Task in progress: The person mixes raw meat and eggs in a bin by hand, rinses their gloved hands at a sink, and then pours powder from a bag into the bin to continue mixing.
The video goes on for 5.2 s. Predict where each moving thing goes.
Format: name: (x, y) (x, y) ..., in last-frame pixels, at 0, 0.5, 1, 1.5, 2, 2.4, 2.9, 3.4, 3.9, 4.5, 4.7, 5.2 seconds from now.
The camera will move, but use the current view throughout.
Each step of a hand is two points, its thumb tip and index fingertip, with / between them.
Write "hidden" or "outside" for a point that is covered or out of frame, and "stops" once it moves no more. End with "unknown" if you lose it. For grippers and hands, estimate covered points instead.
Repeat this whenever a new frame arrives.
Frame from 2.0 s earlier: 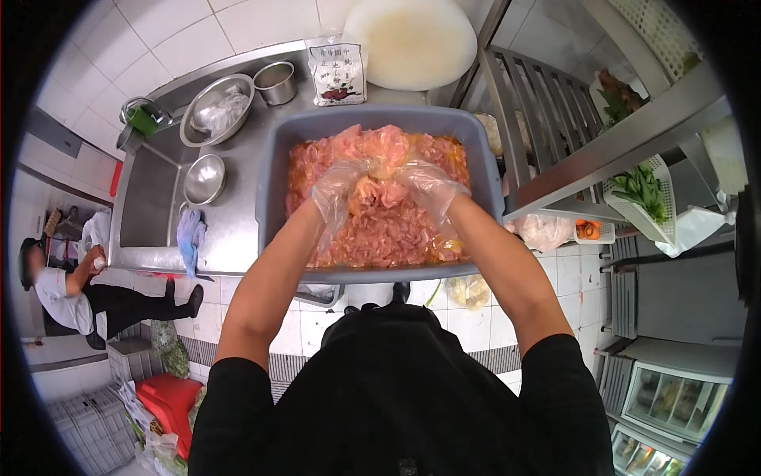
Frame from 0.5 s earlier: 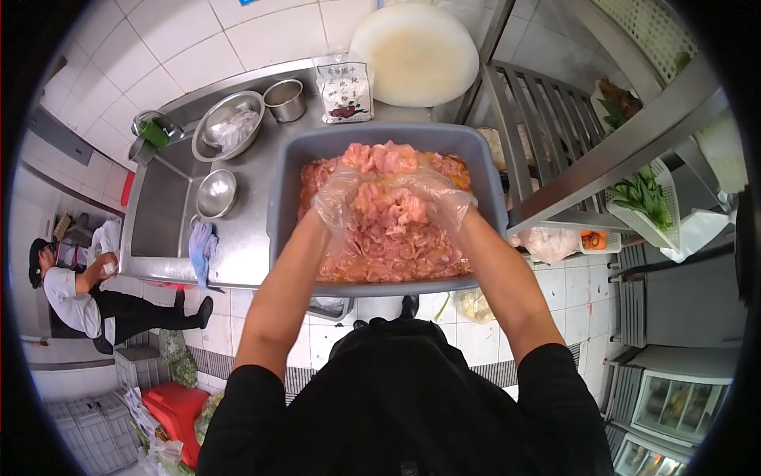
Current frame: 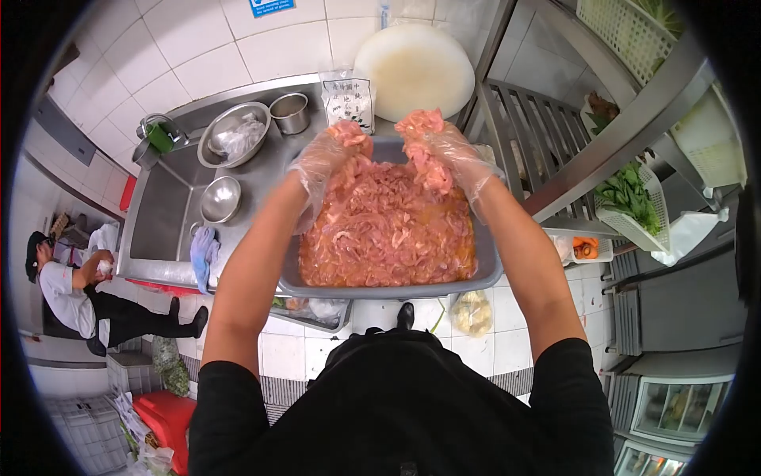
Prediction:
left hand: (366, 142)/(355, 141) (386, 194)/(377, 184) (397, 200)/(393, 181) (379, 190)/(379, 180) (390, 182)/(389, 168) (364, 188)/(370, 176) (381, 187)/(382, 177) (392, 191)/(391, 173) (384, 177)/(385, 173) (371, 176)/(370, 175) (371, 189)/(372, 168) (378, 187)/(383, 182)
right hand: (411, 122)/(405, 130) (421, 136)/(419, 127) (435, 148)/(436, 140) (444, 136)/(448, 128) (418, 155)/(414, 152) (441, 163)/(435, 159) (426, 180)/(419, 163) (433, 160)/(426, 142) (436, 153)/(429, 145) (432, 148)/(429, 132) (433, 154)/(423, 141) (423, 155)/(430, 143)

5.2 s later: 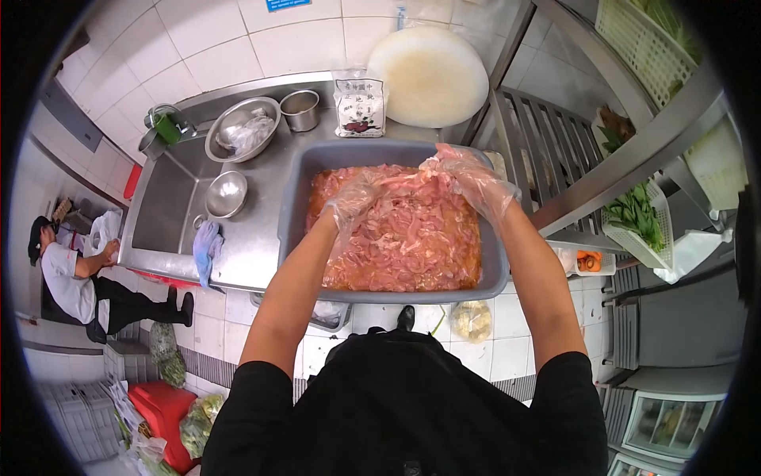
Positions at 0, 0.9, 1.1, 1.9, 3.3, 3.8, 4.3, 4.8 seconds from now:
left hand: (387, 191)/(392, 187) (389, 188)/(390, 193) (391, 192)/(394, 182) (392, 201)/(386, 196) (384, 159)/(371, 166) (395, 192)/(391, 190) (355, 220)/(352, 204) (401, 180)/(404, 179)
right hand: (436, 163)/(442, 150) (444, 157)/(439, 147) (445, 160)/(439, 149) (426, 180)/(422, 181) (434, 189)/(431, 172) (404, 196)/(402, 176) (445, 256)/(460, 215) (399, 196)/(395, 192)

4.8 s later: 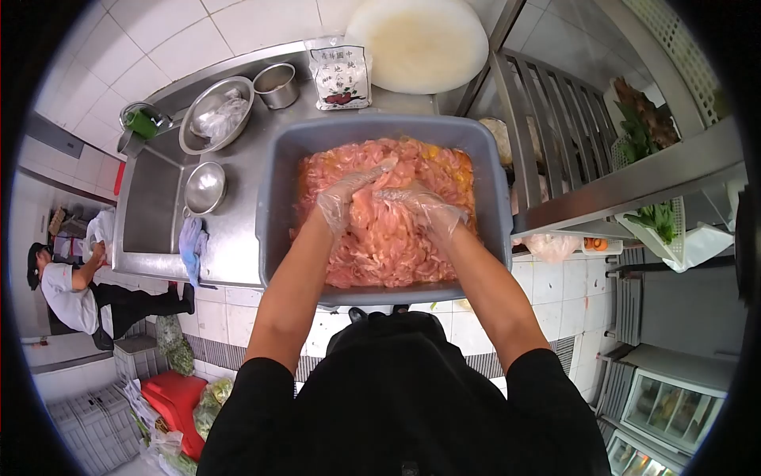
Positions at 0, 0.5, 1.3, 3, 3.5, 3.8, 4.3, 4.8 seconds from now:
left hand: (386, 168)/(391, 162) (377, 222)/(386, 204) (372, 169)/(383, 174) (380, 234)/(381, 237) (374, 152)/(372, 149) (372, 151)/(371, 143) (354, 149)/(351, 146) (389, 162)/(391, 147)
right hand: (384, 186)/(381, 177) (395, 217)/(393, 221) (385, 204)/(379, 200) (423, 262)/(404, 238) (392, 171)/(393, 166) (412, 147)/(412, 146) (409, 171)/(436, 143) (379, 179)/(375, 163)

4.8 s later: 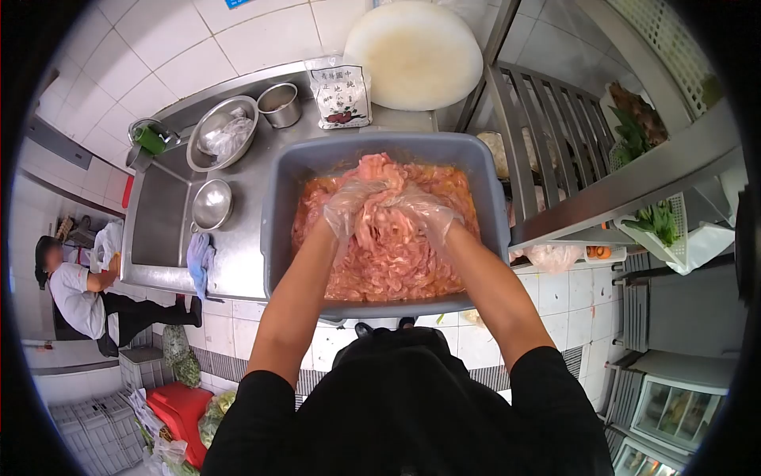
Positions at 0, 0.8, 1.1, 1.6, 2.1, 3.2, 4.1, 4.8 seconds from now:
left hand: (386, 180)/(388, 165) (380, 216)/(369, 217) (376, 201)/(379, 193) (340, 161)/(344, 140) (416, 206)/(413, 165) (387, 229)/(383, 234) (365, 163)/(360, 151) (386, 197)/(389, 196)
right hand: (377, 196)/(374, 180) (392, 250)/(400, 218) (387, 222)/(391, 212) (380, 186)/(377, 176) (424, 160)/(423, 149) (392, 246)/(394, 228) (402, 156)/(396, 161) (380, 220)/(388, 203)

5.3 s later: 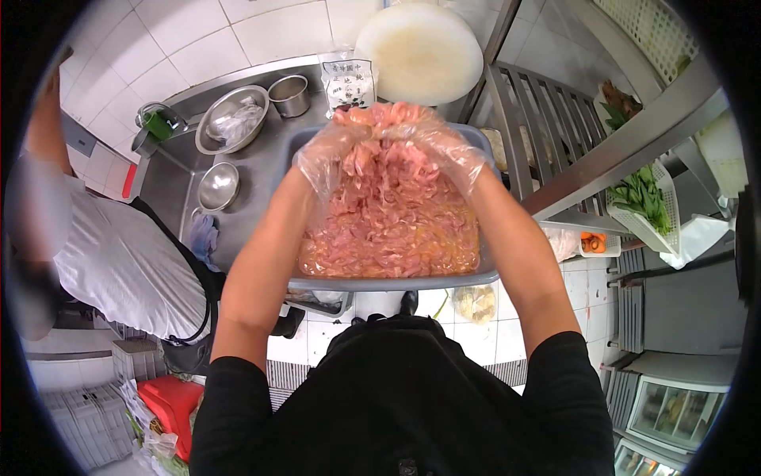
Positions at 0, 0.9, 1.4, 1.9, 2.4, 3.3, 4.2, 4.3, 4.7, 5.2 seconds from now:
left hand: (368, 128)/(372, 124) (402, 95)/(403, 102) (384, 99)/(382, 111) (329, 187)/(328, 185) (392, 139)/(389, 143) (348, 248)/(343, 238) (376, 182)/(383, 180) (376, 186)/(385, 183) (338, 263)/(343, 254) (382, 225)/(388, 231)
right hand: (380, 131)/(387, 122) (393, 188)/(393, 174) (440, 169)/(431, 168) (452, 162)/(456, 154) (392, 165)/(394, 159) (398, 238)/(401, 232) (395, 197)/(391, 190) (393, 206)/(394, 202) (444, 268)/(457, 259) (385, 242)/(390, 239)

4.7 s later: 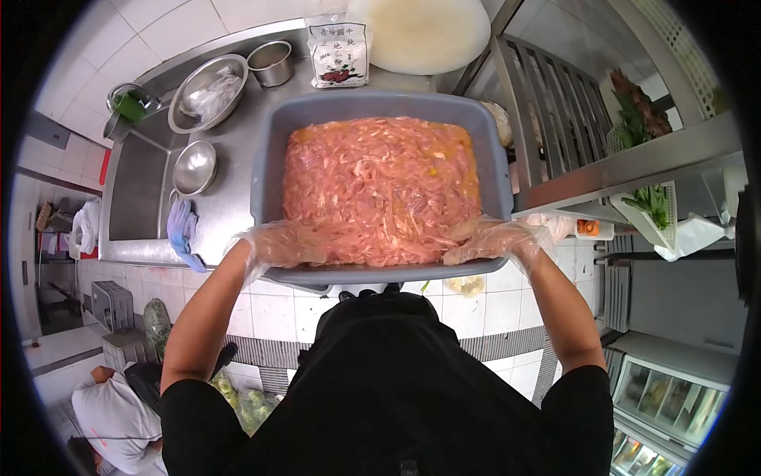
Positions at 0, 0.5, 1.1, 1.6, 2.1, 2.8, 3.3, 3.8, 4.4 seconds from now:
left hand: (334, 260)/(337, 245) (380, 211)/(386, 216) (367, 142)/(369, 120) (367, 166)/(351, 173) (374, 133)/(385, 137) (355, 136)/(339, 128) (379, 152)/(383, 155) (314, 126)/(300, 119) (360, 188)/(366, 151)
right hand: (449, 260)/(460, 247) (383, 229)/(387, 223) (412, 120)/(418, 126) (408, 198)/(431, 163) (382, 141)/(380, 126) (423, 151)/(440, 129) (380, 161)/(376, 153) (334, 161)/(327, 158) (424, 212)/(437, 181)

